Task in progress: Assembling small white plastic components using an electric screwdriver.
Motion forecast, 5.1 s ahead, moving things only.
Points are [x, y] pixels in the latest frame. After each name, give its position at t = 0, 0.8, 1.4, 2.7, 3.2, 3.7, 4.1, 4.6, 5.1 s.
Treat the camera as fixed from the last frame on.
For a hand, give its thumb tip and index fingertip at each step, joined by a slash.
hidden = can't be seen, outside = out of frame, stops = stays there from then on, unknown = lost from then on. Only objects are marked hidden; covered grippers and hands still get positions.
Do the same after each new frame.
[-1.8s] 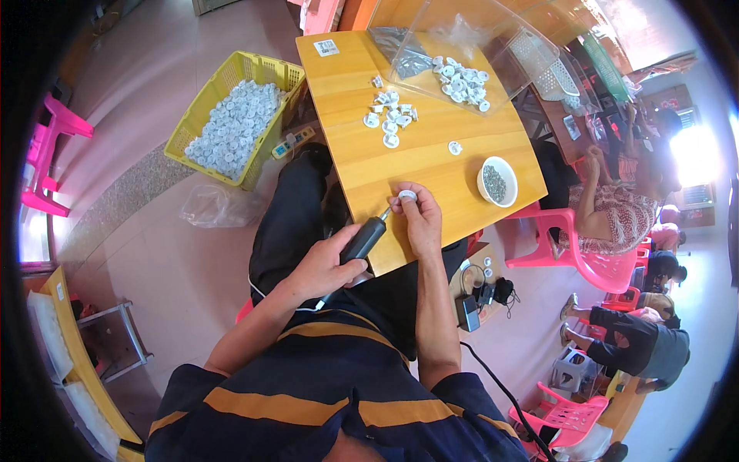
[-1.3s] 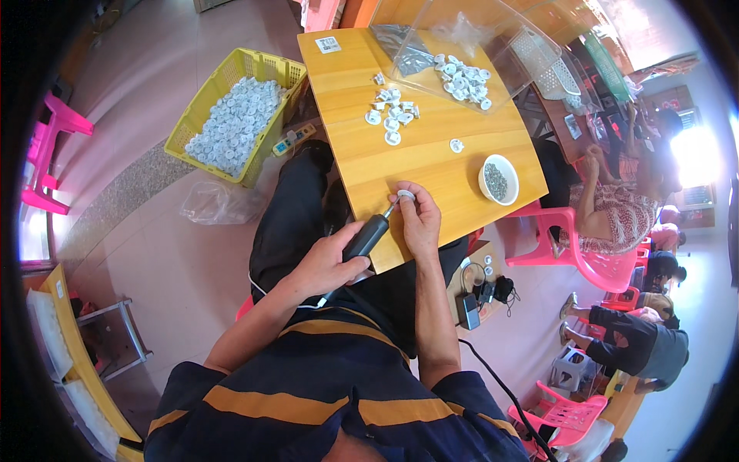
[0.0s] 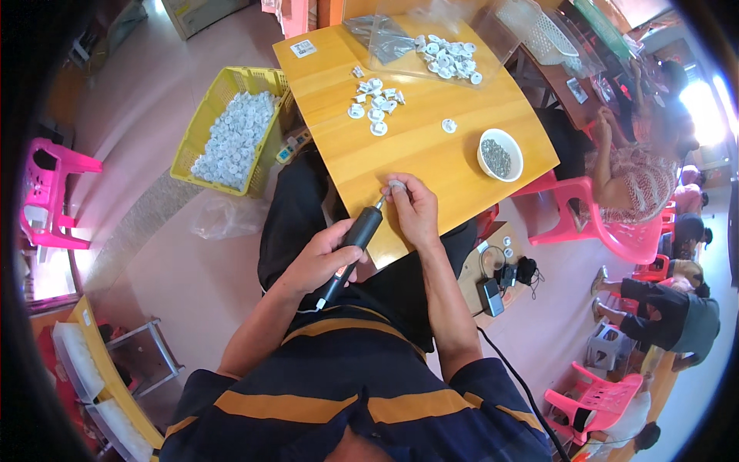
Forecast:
left hand: [360, 252]/[368, 228] [353, 247]/[360, 218] [354, 246]/[360, 214] [364, 246]/[369, 217] [362, 259]/[365, 225] stops
right hand: [395, 186]/[387, 179] [390, 182]/[383, 175] [389, 181]/[384, 174] [393, 177]/[387, 167] [420, 127]/[427, 100] [494, 150]/[495, 150] [488, 150]/[493, 150] [495, 146]/[499, 146] [426, 154]/[427, 149]

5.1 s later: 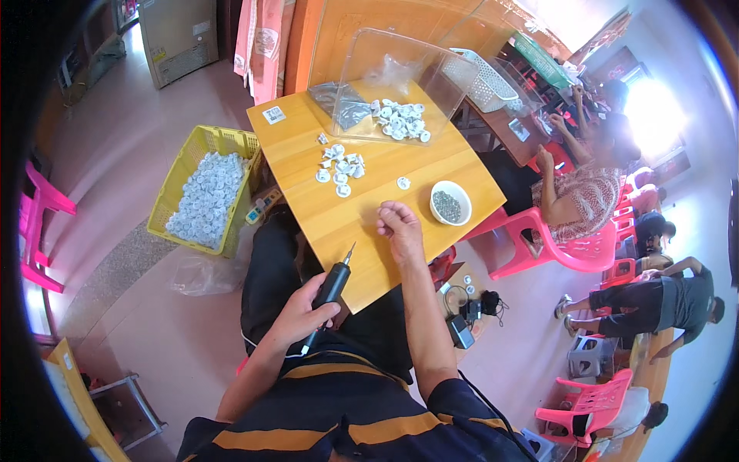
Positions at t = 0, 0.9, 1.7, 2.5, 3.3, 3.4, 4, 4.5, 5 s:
round white plastic part: [403, 182] [403, 182] [403, 182] [403, 182] [403, 182] [403, 182] [402, 179] [380, 201] [366, 215]
left hand: [338, 307]/[338, 279] [339, 306]/[337, 277] [337, 305]/[335, 276] [333, 305]/[331, 276] [331, 301]/[328, 272] [330, 300]/[327, 270] stops
right hand: [385, 210]/[385, 205] [355, 234]/[354, 230] [354, 233]/[354, 229] [350, 231]/[350, 227] [349, 229]/[347, 220] [356, 225]/[354, 215] [398, 182]/[402, 173] [389, 199]/[382, 190] [363, 215]/[361, 209]

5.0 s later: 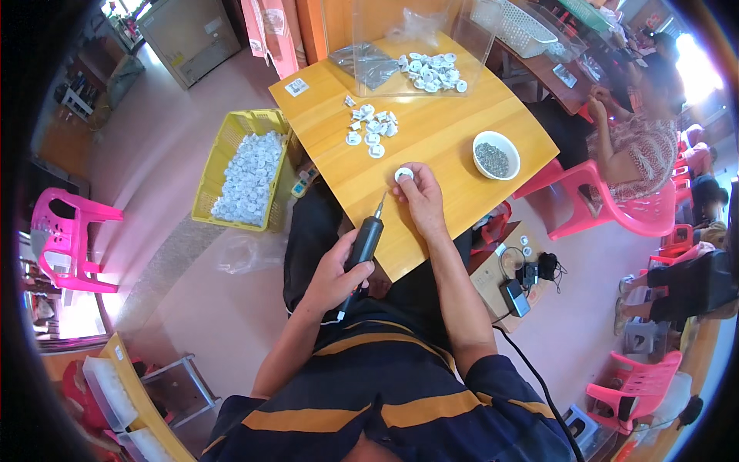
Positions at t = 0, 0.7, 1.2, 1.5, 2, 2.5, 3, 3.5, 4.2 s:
black electric screwdriver: [364, 247] [363, 233] [364, 233] [364, 234] [364, 233] [363, 233] [362, 235] [359, 231] [365, 225]
round white plastic part: [404, 176] [393, 181] [393, 181] [393, 182] [394, 183] [394, 183] [390, 183] [390, 183] [396, 179]
left hand: [371, 266]/[368, 232] [370, 255]/[364, 219] [371, 255]/[366, 219] [371, 254]/[366, 221] [372, 253]/[367, 220] [371, 253]/[367, 220] [369, 253]/[366, 222] [366, 250]/[366, 220] [372, 246]/[370, 215]
right hand: [401, 176]/[400, 169] [389, 183]/[387, 175] stops

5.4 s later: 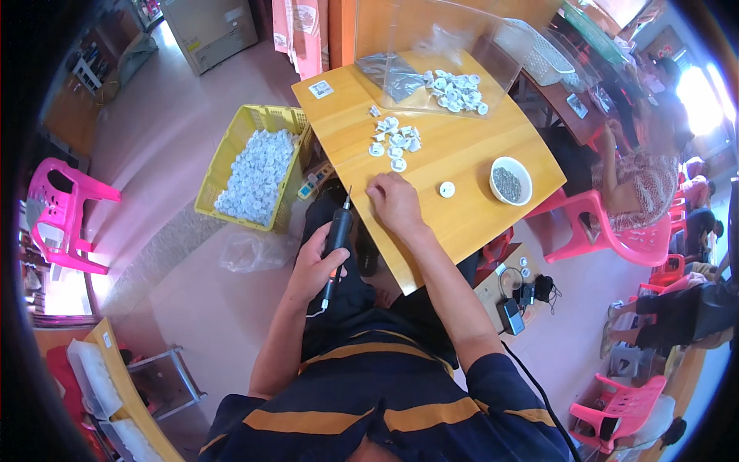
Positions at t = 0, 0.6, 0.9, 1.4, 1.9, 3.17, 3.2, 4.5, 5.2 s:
black electric screwdriver: [338, 238] [340, 239] [338, 240] [332, 239] [340, 239] [380, 266] [380, 266] [378, 269] [383, 260]
left hand: [347, 253]/[341, 224] [349, 256]/[345, 226] [347, 256]/[343, 227] [340, 254]/[334, 225] [350, 255]/[343, 225] [385, 288]/[387, 251] [384, 288]/[386, 251] [378, 286]/[380, 249] [386, 283]/[388, 248]
right hand: [371, 189]/[375, 189] [378, 196]/[379, 195] [381, 187]/[383, 187] [479, 158]/[478, 156] [504, 175]/[506, 174] [424, 207]/[422, 202] [422, 209]/[420, 203] [411, 219]/[410, 213] [433, 206]/[432, 193]

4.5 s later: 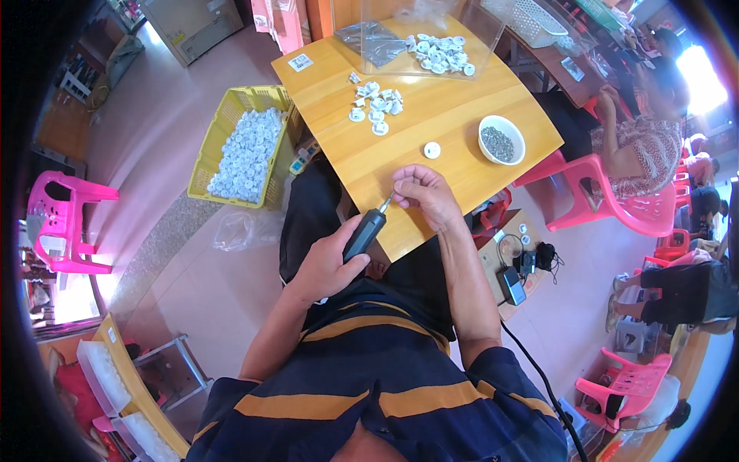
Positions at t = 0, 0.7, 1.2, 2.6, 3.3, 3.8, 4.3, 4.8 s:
black electric screwdriver: [363, 237] [366, 227] [370, 221] [380, 209] [380, 209] [375, 211] [373, 208] [371, 207]
round white plastic part: [432, 150] [432, 150] [429, 150] [415, 162] stops
left hand: [363, 254]/[364, 215] [371, 250]/[373, 214] [375, 243]/[376, 208] [385, 228]/[384, 195] [385, 228]/[384, 196] [381, 229]/[382, 200] [376, 226]/[379, 197] [375, 224]/[375, 194]
right hand: [396, 183]/[395, 177] [418, 168]/[417, 156] [427, 152]/[432, 142] [412, 163]/[413, 155] [412, 164]/[412, 155] [412, 167]/[408, 160] stops

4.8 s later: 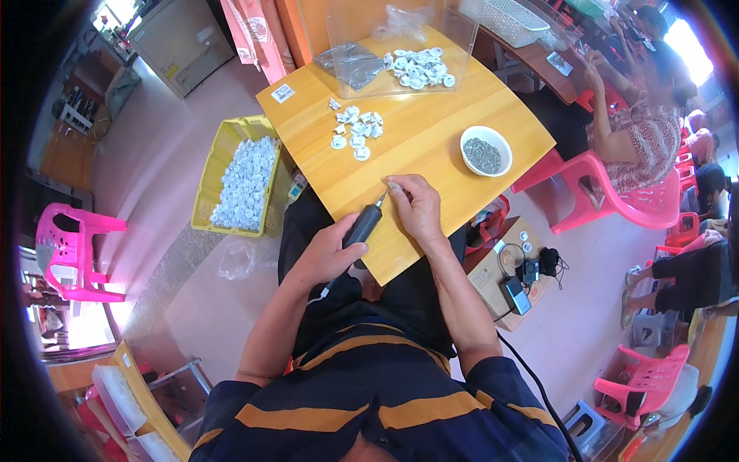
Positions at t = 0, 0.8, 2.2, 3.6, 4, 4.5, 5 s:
black electric screwdriver: [360, 231] [357, 227] [359, 222] [394, 218] stops
left hand: [363, 248]/[363, 218] [359, 247]/[361, 216] [358, 241]/[359, 206] [356, 136]/[338, 97] [362, 138]/[359, 106] [367, 127]/[360, 124] [361, 143]/[353, 141]
right hand: [395, 188]/[391, 181] [394, 190]/[389, 180] [393, 185]/[391, 178] [380, 133]/[390, 115] [358, 165]/[371, 111] [367, 138]/[367, 119] [373, 134]/[379, 130]

